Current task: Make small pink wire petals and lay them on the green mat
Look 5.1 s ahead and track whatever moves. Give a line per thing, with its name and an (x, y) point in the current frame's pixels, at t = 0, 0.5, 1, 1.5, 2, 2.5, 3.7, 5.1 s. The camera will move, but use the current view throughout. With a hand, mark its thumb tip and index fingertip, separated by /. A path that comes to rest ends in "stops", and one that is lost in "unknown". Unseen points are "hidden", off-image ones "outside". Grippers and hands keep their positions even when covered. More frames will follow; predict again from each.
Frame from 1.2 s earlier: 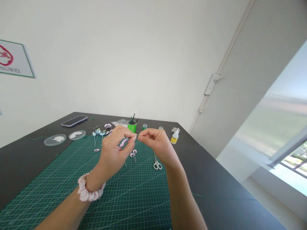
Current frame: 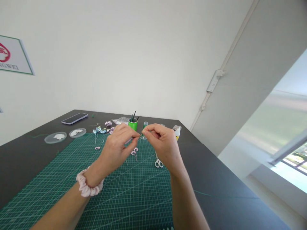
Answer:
thin wire with pink petals: (138, 135) (136, 137) (132, 132) (132, 133) (138, 138) (137, 138) (130, 134) (133, 135)
long green thread: (142, 133) (140, 135) (135, 139) (137, 138) (143, 134) (142, 135) (134, 142) (137, 139)
left hand: (137, 136)/(140, 141) (135, 137)/(139, 141) (130, 132)/(132, 136) (132, 132)/(133, 138) (137, 138)/(139, 144) (135, 138)/(139, 143) (129, 134)/(131, 140) (132, 136)/(133, 141)
right hand: (144, 131)/(142, 136) (140, 133)/(141, 138) (135, 139)/(137, 144) (140, 139)/(138, 146) (146, 134)/(145, 139) (142, 133)/(143, 137) (136, 142)/(137, 150) (137, 139)/(139, 145)

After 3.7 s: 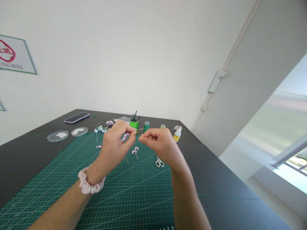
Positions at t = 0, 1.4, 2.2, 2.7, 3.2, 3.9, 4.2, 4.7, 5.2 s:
thin wire with pink petals: (134, 130) (137, 131) (136, 132) (139, 134) (133, 130) (134, 131) (137, 133) (139, 134) (132, 128)
long green thread: (138, 138) (141, 135) (140, 134) (144, 131) (137, 136) (138, 133) (142, 131) (142, 133) (135, 137)
left hand: (133, 130)/(135, 136) (136, 132)/(137, 137) (135, 131)/(136, 137) (138, 134)/(141, 140) (132, 129)/(134, 134) (134, 130)/(137, 135) (137, 133)/(139, 137) (137, 133)/(141, 138) (130, 127)/(132, 133)
right hand: (140, 138)/(141, 146) (141, 135)/(143, 141) (143, 135)/(142, 142) (145, 129)/(145, 134) (137, 137)/(139, 142) (141, 133)/(137, 143) (146, 130)/(143, 136) (142, 131)/(144, 135) (135, 137)/(138, 145)

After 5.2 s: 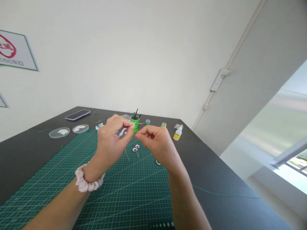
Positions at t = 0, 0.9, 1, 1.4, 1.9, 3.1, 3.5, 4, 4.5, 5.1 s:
thin wire with pink petals: (132, 125) (140, 132) (141, 133) (137, 128) (133, 126) (132, 126) (132, 125) (138, 130) (139, 131) (133, 125)
long green thread: (135, 134) (146, 127) (145, 128) (140, 132) (136, 135) (136, 133) (136, 134) (144, 127) (142, 130) (136, 135)
left hand: (131, 125)/(132, 130) (140, 132)/(141, 138) (140, 133)/(142, 139) (135, 128)/(137, 134) (132, 125)/(133, 132) (131, 125)/(133, 130) (132, 124)/(133, 130) (138, 131)/(139, 136) (137, 130)/(140, 136) (132, 124)/(133, 130)
right hand: (136, 135)/(139, 143) (147, 126)/(147, 132) (145, 126)/(146, 132) (139, 131)/(142, 135) (138, 136)/(139, 144) (137, 133)/(139, 137) (137, 135)/(138, 143) (147, 126)/(148, 134) (143, 128)/(147, 134) (137, 135)/(142, 143)

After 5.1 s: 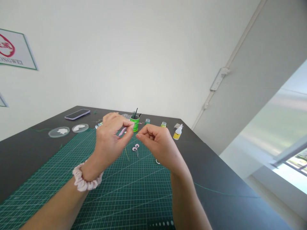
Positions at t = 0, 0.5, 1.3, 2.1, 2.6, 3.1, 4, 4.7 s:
thin wire with pink petals: (132, 125) (137, 129) (133, 126) (138, 129) (141, 132) (132, 124) (139, 131) (134, 125)
long green thread: (136, 135) (143, 127) (136, 135) (143, 127) (144, 131) (135, 134) (144, 127) (137, 133)
left hand: (132, 123)/(132, 130) (137, 128)/(138, 134) (133, 125)/(132, 133) (137, 129)/(139, 135) (139, 131)/(142, 138) (131, 124)/(131, 129) (138, 130)/(139, 137) (132, 124)/(134, 130)
right hand: (137, 135)/(142, 143) (147, 127)/(146, 135) (136, 135)/(141, 142) (145, 127)/(145, 135) (144, 129)/(147, 136) (136, 134)/(139, 142) (147, 126)/(146, 133) (136, 133)/(139, 139)

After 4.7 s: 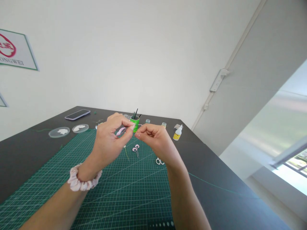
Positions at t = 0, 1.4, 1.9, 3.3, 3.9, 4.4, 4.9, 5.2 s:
thin wire with pink petals: (132, 126) (140, 134) (140, 136) (140, 133) (136, 130) (133, 126) (140, 133) (140, 134)
long green thread: (135, 134) (144, 131) (143, 132) (143, 130) (140, 133) (136, 134) (143, 130) (143, 133)
left hand: (131, 125)/(133, 131) (139, 134)/(139, 141) (140, 135)/(140, 142) (140, 134)/(141, 140) (133, 130)/(136, 137) (133, 125)/(133, 134) (139, 133)/(140, 140) (139, 133)/(141, 140)
right hand: (135, 134)/(138, 140) (145, 128)/(147, 136) (143, 130)/(146, 136) (145, 129)/(144, 136) (140, 133)/(144, 138) (138, 134)/(140, 144) (145, 129)/(145, 136) (142, 130)/(144, 137)

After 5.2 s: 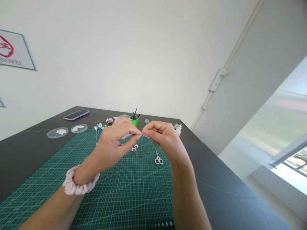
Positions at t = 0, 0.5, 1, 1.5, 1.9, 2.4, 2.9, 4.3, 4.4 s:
thin wire with pink petals: (140, 134) (133, 127) (136, 131) (139, 134) (135, 128) (131, 125) (138, 131) (132, 126) (134, 128)
long green thread: (142, 132) (136, 136) (142, 129) (143, 132) (139, 134) (134, 133) (143, 127) (135, 132) (137, 130)
left hand: (138, 133)/(141, 139) (133, 127)/(133, 133) (136, 130)/(136, 136) (138, 134)/(140, 141) (133, 128)/(135, 134) (132, 124)/(131, 132) (137, 131)/(138, 137) (132, 126)/(133, 133) (134, 128)/(135, 134)
right hand: (142, 130)/(144, 136) (136, 135)/(139, 144) (145, 129)/(144, 136) (144, 131)/(146, 138) (139, 132)/(142, 139) (134, 133)/(135, 142) (145, 127)/(145, 135) (137, 133)/(137, 142) (140, 131)/(139, 140)

